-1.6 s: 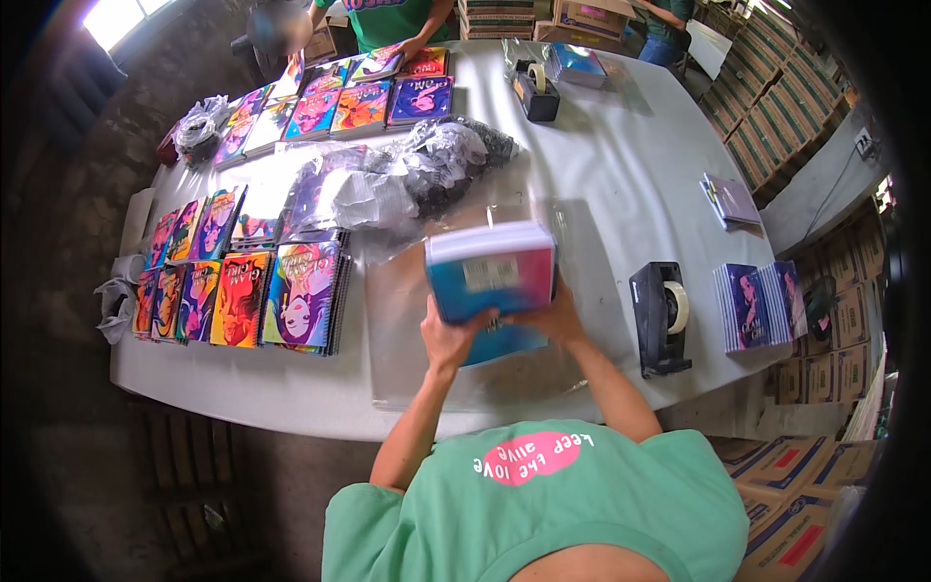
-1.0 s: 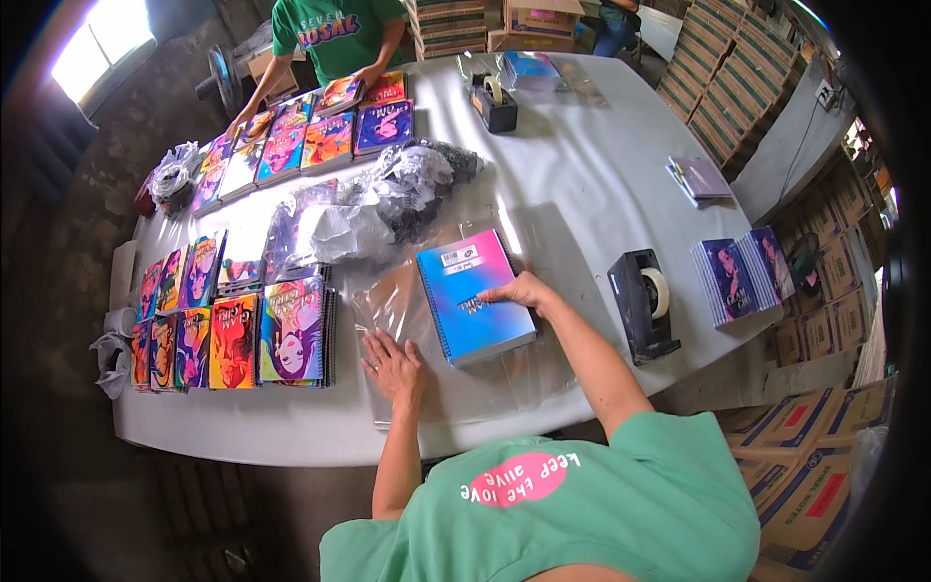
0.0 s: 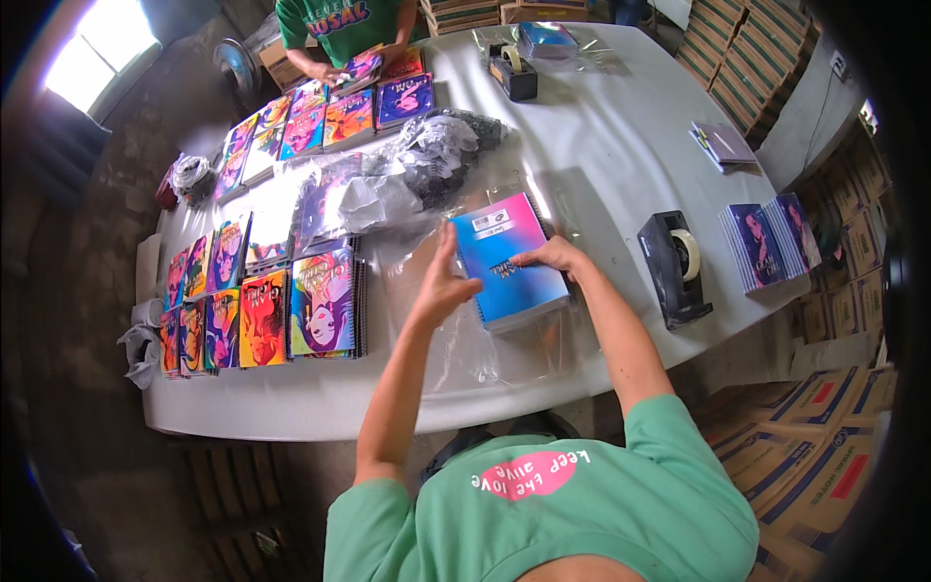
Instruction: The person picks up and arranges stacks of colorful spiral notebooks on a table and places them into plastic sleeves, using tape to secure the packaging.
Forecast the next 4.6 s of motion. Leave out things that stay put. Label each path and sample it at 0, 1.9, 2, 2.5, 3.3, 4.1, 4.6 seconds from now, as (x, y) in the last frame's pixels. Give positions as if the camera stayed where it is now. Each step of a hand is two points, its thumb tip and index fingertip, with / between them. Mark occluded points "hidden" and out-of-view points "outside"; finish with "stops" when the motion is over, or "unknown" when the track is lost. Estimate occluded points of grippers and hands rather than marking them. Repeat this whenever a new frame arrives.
clear plastic wrapping sheet: (502, 288) (502, 288) (502, 288) (545, 273) (516, 273) (520, 288) (510, 279)
left hand: (480, 283)/(451, 224) (516, 301)/(504, 253) (516, 301)/(502, 255) (518, 294)/(503, 248) (519, 299)/(528, 248) (519, 284)/(491, 237) (511, 299)/(494, 240)
right hand: (513, 263)/(521, 257) (538, 267)/(572, 244) (591, 279)/(621, 267) (614, 278)/(630, 281) (559, 294)/(544, 264) (512, 276)/(482, 242) (579, 388)/(570, 366)

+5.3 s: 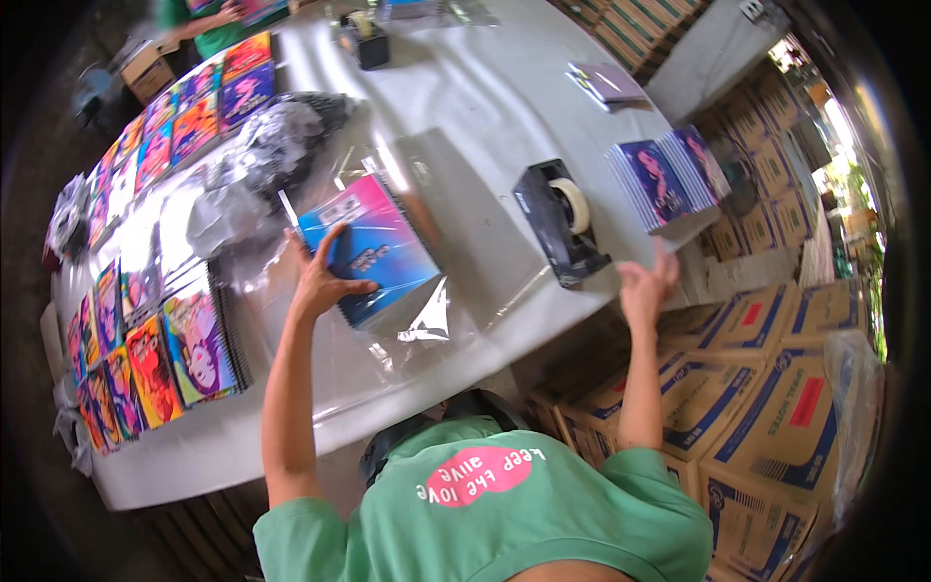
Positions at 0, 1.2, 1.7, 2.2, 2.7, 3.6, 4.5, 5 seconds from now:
stack of blue and pink spiral notebooks: (370, 250) (368, 282) (375, 282) (371, 284) (381, 282) (380, 281) (385, 281) (377, 294)
clear plastic wrapping sheet: (375, 262) (366, 276) (374, 279) (377, 296) (387, 288) (389, 289) (391, 288) (386, 300)
left hand: (374, 290)/(341, 222) (375, 326)/(287, 281) (366, 321)/(275, 289) (360, 361)/(376, 286) (349, 362)/(381, 276) (352, 360)/(398, 287) (343, 363)/(393, 292) (348, 360)/(396, 300)
right hand: (625, 268)/(626, 266) (403, 298)/(416, 211) (415, 307)/(447, 206) (436, 311)/(402, 264) (597, 240)/(599, 246) (614, 273)/(611, 282) (621, 288)/(621, 291) (355, 288)/(341, 185)

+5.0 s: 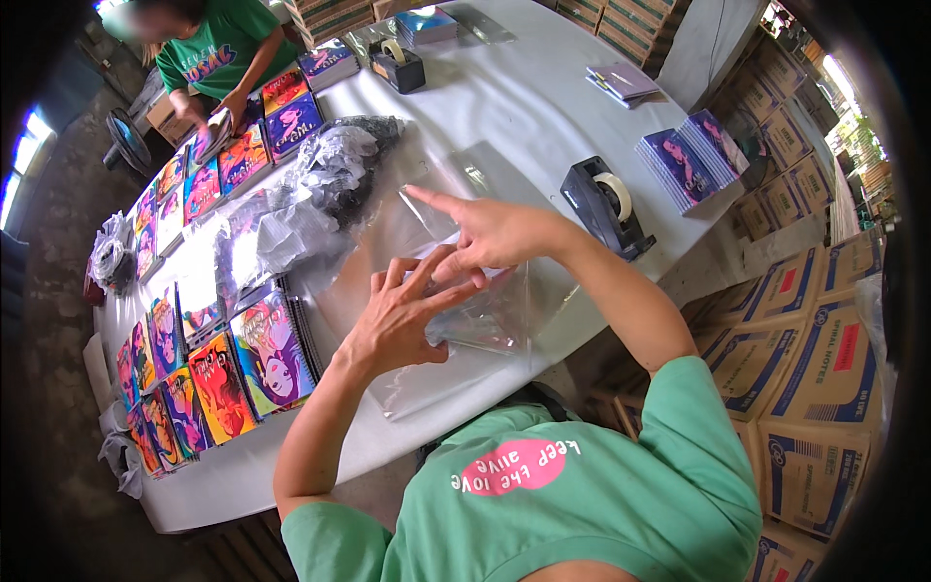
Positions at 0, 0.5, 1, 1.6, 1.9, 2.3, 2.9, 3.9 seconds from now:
clear plastic wrapping sheet: (468, 291) (466, 281) (454, 270) (455, 275) (450, 279) (458, 273) stops
left hand: (435, 351)/(479, 289) (458, 306)/(461, 281) (425, 259)/(418, 248) (428, 262)/(416, 251) (446, 283)/(434, 252) (445, 304)/(460, 301) (445, 302)/(455, 303) (483, 293)/(475, 224)
right hand: (447, 277)/(420, 192) (529, 292)/(499, 243) (470, 260)/(466, 235) (464, 254)/(459, 243) (462, 254)/(459, 252) (633, 221)/(634, 210) (657, 265)/(657, 270) (464, 312)/(473, 324)

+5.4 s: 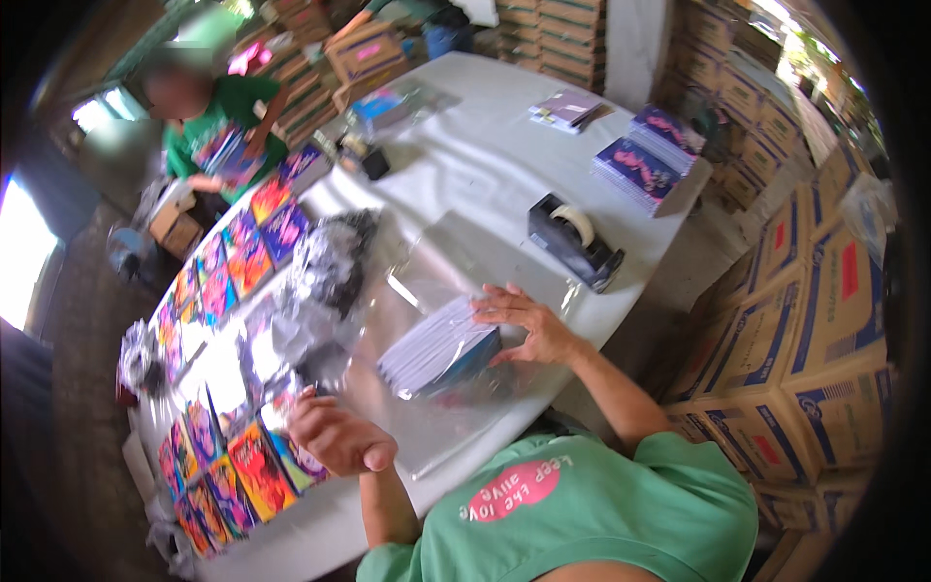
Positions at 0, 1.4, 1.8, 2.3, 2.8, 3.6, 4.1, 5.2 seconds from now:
left hand: (404, 446)/(347, 414) (423, 444)/(347, 391) (467, 380)/(436, 357) (439, 485)/(421, 446) (432, 422)/(438, 367) (434, 422)/(460, 355) (435, 425)/(463, 356) (478, 401)/(487, 376)
right hand: (493, 365)/(475, 317) (488, 375)/(454, 346) (485, 333)/(444, 318) (501, 382)/(455, 364) (505, 386)/(448, 375) (474, 220)/(466, 208) (614, 251)/(614, 261) (487, 362)/(458, 360)

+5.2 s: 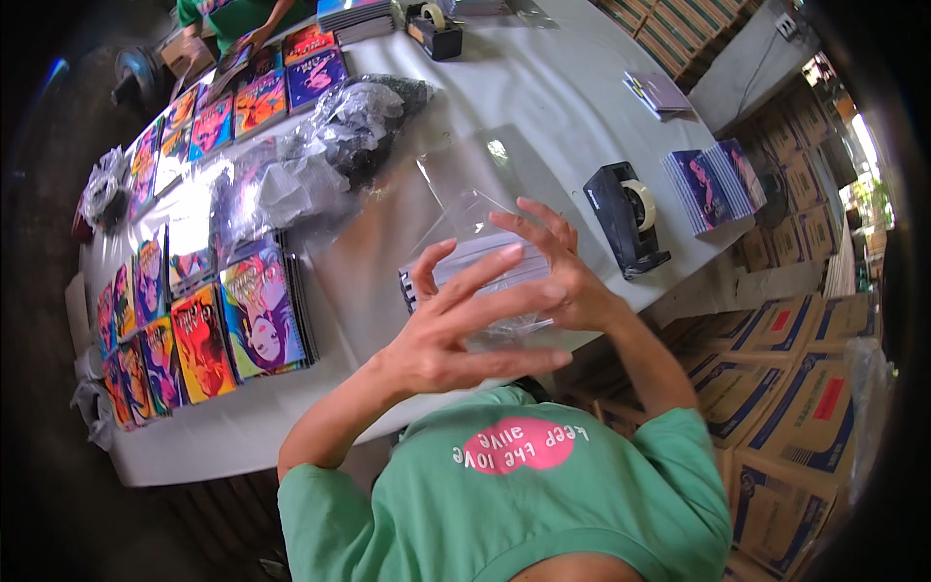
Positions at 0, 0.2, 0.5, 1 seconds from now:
left hand: (507, 353)/(548, 335) (477, 321)/(477, 278) (490, 280)/(466, 261) (466, 244)/(445, 210)
right hand: (521, 307)/(500, 297) (520, 299)/(521, 264) (514, 296)/(532, 225) (500, 237)/(497, 220)

